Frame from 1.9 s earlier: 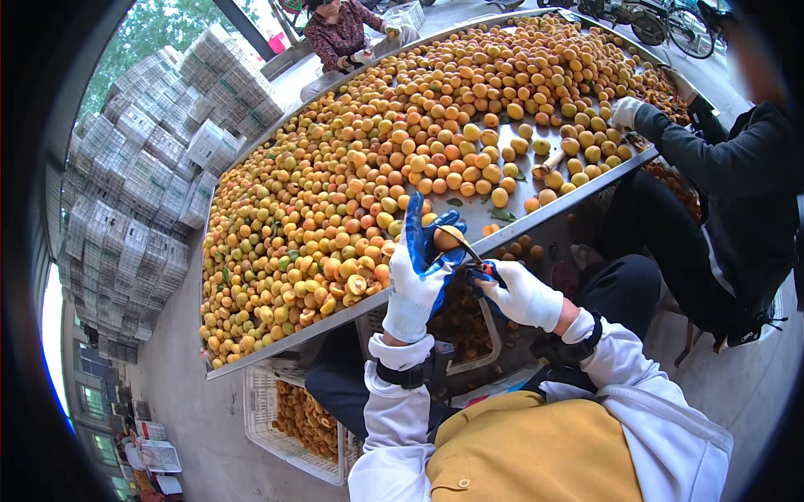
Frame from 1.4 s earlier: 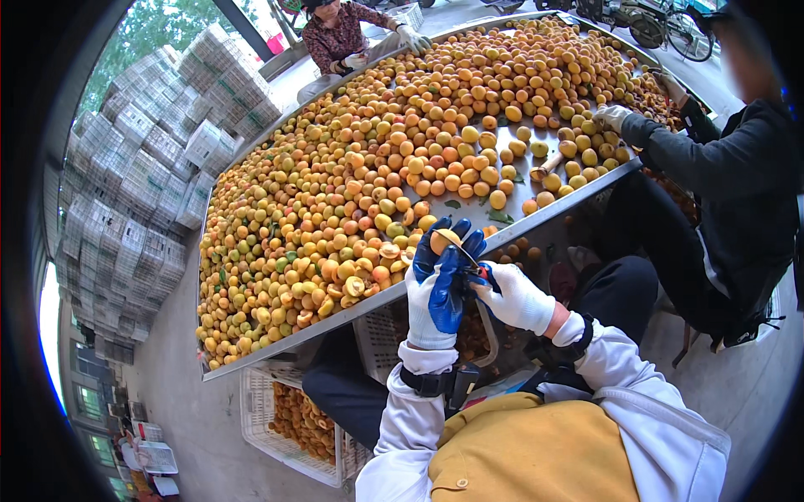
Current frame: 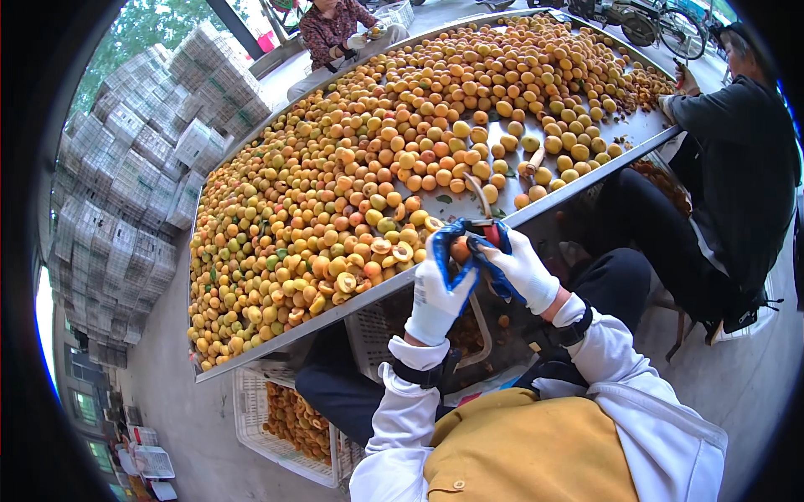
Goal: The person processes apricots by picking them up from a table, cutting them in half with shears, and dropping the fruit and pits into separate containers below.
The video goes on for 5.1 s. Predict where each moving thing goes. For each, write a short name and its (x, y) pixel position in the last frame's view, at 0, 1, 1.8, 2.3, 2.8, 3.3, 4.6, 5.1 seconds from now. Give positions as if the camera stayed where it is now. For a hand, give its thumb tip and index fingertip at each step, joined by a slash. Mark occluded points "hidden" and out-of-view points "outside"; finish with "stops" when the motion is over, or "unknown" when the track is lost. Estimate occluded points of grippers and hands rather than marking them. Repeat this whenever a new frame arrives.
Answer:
red-handled curved cutter: (490, 227) (488, 228) (552, 194) (493, 225) (465, 264) (476, 253) (464, 278) (455, 280)
yellow-orange apricot: (461, 250) (470, 235) hidden hidden hidden hidden hidden hidden
yellow-orange apricot: hidden hidden hidden (475, 245) (443, 280) (446, 264) (442, 256) (437, 260)
left hand: (474, 261)/(459, 228) (427, 229)/(450, 224) (493, 208)/(481, 192) (362, 294)/(337, 274) (376, 331)/(371, 295) (434, 269)/(440, 246) (444, 255)/(454, 250) (430, 258)/(443, 250)
right hand: (475, 248)/(472, 238) (475, 238)/(479, 220) (535, 203)/(533, 204) (478, 240)/(479, 238) (444, 295)/(446, 263) (464, 287)/(469, 243) (459, 298)/(453, 291) (452, 287)/(450, 297)

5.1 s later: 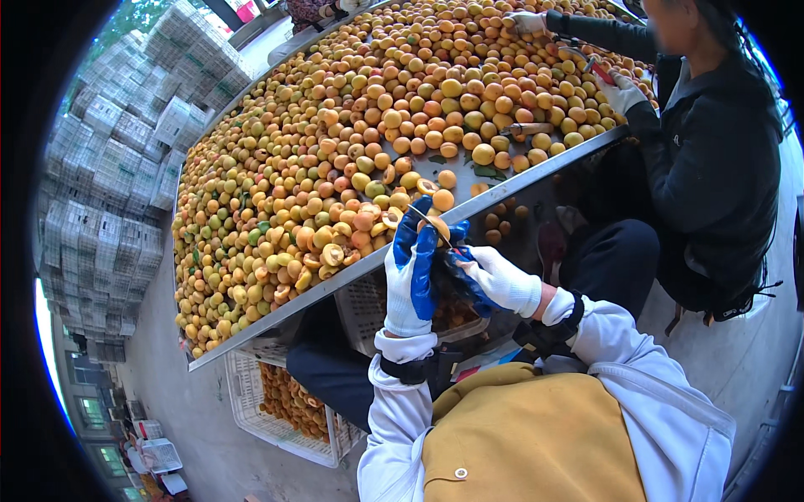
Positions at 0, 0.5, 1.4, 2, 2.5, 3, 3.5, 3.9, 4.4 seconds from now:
red-handled curved cutter: (454, 251) (454, 248) (487, 230) (485, 228) (483, 239) (494, 218) (444, 181) (430, 183) (468, 194)
yellow-orange apricot: (433, 230) (432, 230) (435, 234) (474, 264) (472, 275) (374, 229) (312, 294) hidden hidden
orange apricot: (442, 200) (442, 200) (442, 200) (442, 200) (442, 200) (442, 200) (441, 213) (439, 225) (438, 240)
left hand: (426, 228)/(440, 218) (428, 227)/(435, 221) (436, 236)/(429, 213) (490, 273)/(471, 242) (471, 284)/(472, 263) (389, 226)/(370, 208) (290, 285)/(299, 269) (249, 335)/(239, 321) (416, 240)/(436, 215)
right hand: (451, 259)/(448, 269) (453, 264)/(451, 257) (475, 242)/(464, 237) (482, 244)/(472, 247) (481, 260)/(469, 270) (477, 234)/(471, 238) (442, 191)/(454, 180) (436, 201)/(444, 183) (452, 242)/(442, 200)

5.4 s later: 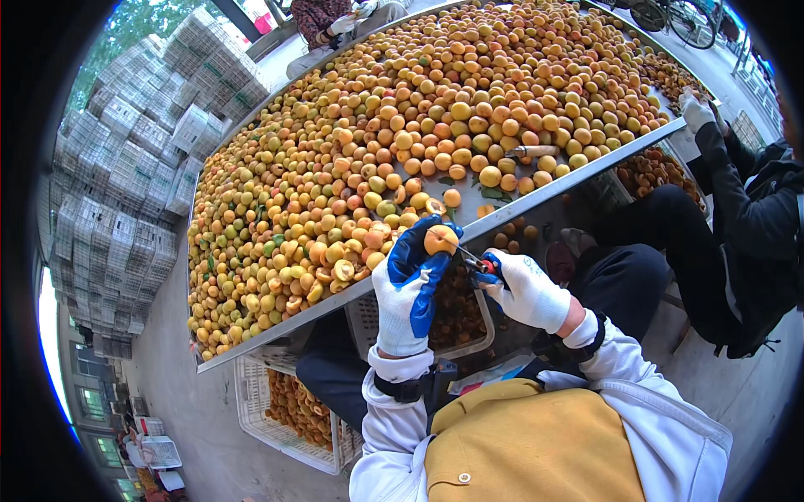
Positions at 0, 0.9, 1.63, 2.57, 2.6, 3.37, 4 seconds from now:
red-handled curved cutter: (480, 262) (475, 259) (471, 259) (496, 241) (502, 232) (487, 240) (424, 228)
orange apricot: (440, 240) (456, 236) (453, 240) (442, 243) (441, 246) (474, 273) (404, 289)
left hand: (442, 251)/(435, 221) (453, 237)/(463, 232) (443, 245)/(454, 227) (450, 249)/(445, 236) (448, 251)/(441, 236) (451, 255)/(455, 253) (378, 273)/(406, 264)
right hand: (483, 283)/(484, 275) (467, 272)/(464, 261) (463, 273)/(462, 273) (480, 257)/(471, 263) (488, 251)/(478, 255) (489, 251)/(484, 268) (411, 252)/(423, 233)

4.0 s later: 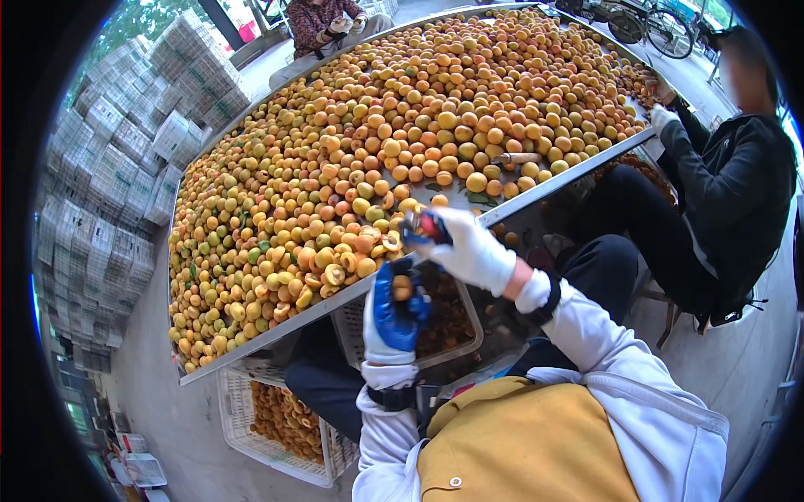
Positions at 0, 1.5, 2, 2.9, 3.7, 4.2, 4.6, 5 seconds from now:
red-handled curved cutter: (425, 226) (472, 268) (471, 278) (479, 283) (468, 291) (466, 287) (465, 282) (466, 280)
red-blushed apricot: (440, 202) (419, 252) (438, 257) (449, 263) (441, 274) (443, 270) (440, 264) (438, 261)
left hand: (378, 271)/(405, 262) (405, 269)/(405, 235) (441, 265)/(407, 222) (454, 271)/(443, 243) (465, 281)/(448, 263) (457, 277)/(457, 260) (445, 271)/(429, 233) (452, 271)/(424, 233)
right hand: (412, 249)/(423, 231) (472, 287)/(473, 283) (471, 295)/(472, 301) (476, 302)/(477, 303) (461, 308)/(461, 304) (468, 299)/(470, 326) (465, 299)/(465, 306) (463, 292)/(460, 309)

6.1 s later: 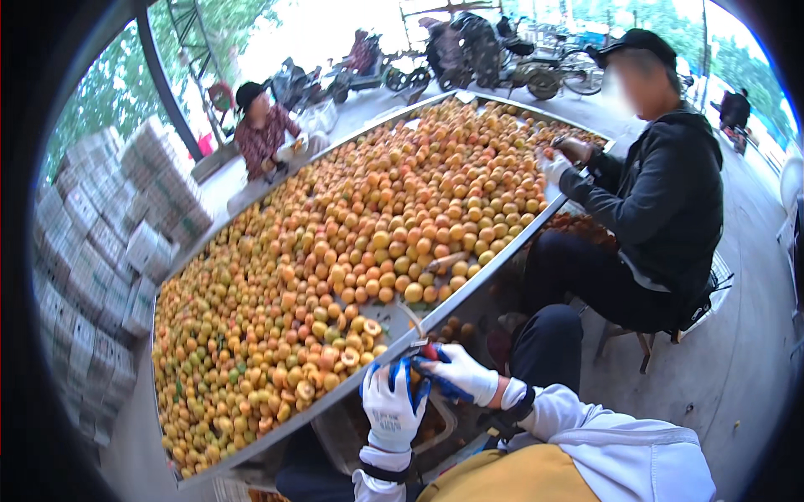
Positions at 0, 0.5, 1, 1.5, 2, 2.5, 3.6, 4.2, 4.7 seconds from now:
red-handled curved cutter: (423, 344) (417, 337) (413, 342) (430, 333) (427, 340) (424, 345) (427, 377) (416, 379) (432, 384)
orange apricot: hidden hidden hidden hidden (412, 358) (406, 358) (393, 357) (407, 363) (435, 374)
left hand: (423, 385)/(403, 363) (422, 363)/(401, 338) (418, 352)/(400, 344) (413, 361)/(416, 352) (408, 364)/(408, 355) (402, 361)/(411, 359) (398, 369)/(368, 330) (412, 377)/(413, 359) (444, 364)/(447, 346)
right hand: (418, 363)/(410, 364) (413, 350)/(408, 353) (411, 356)/(411, 346) (417, 349)/(425, 331) (416, 359)/(425, 339) (419, 361)/(424, 346) (426, 392)/(427, 388) (417, 393)/(413, 389) (426, 393)/(432, 395)

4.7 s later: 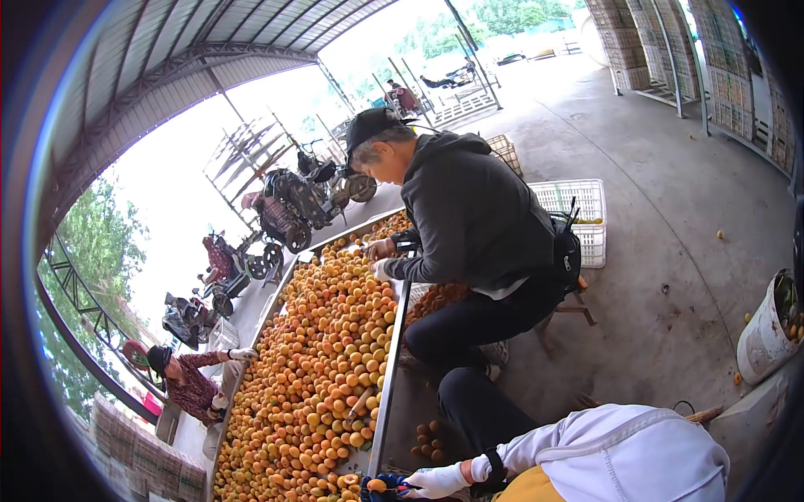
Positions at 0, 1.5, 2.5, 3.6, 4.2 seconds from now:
red-handled curved cutter: (402, 489) outside (382, 476) (366, 484) (349, 463)
orange apricot: (376, 486) outside (377, 494) hidden (362, 489)
left hand: (373, 478)/(371, 466) outside/(369, 497) (382, 493)/(361, 487) (360, 482)/(353, 487) (346, 498)/(352, 480)
right hand: (402, 497)/(412, 495) outside (383, 487)/(384, 492) (363, 491)/(361, 483) (355, 477)/(362, 480)

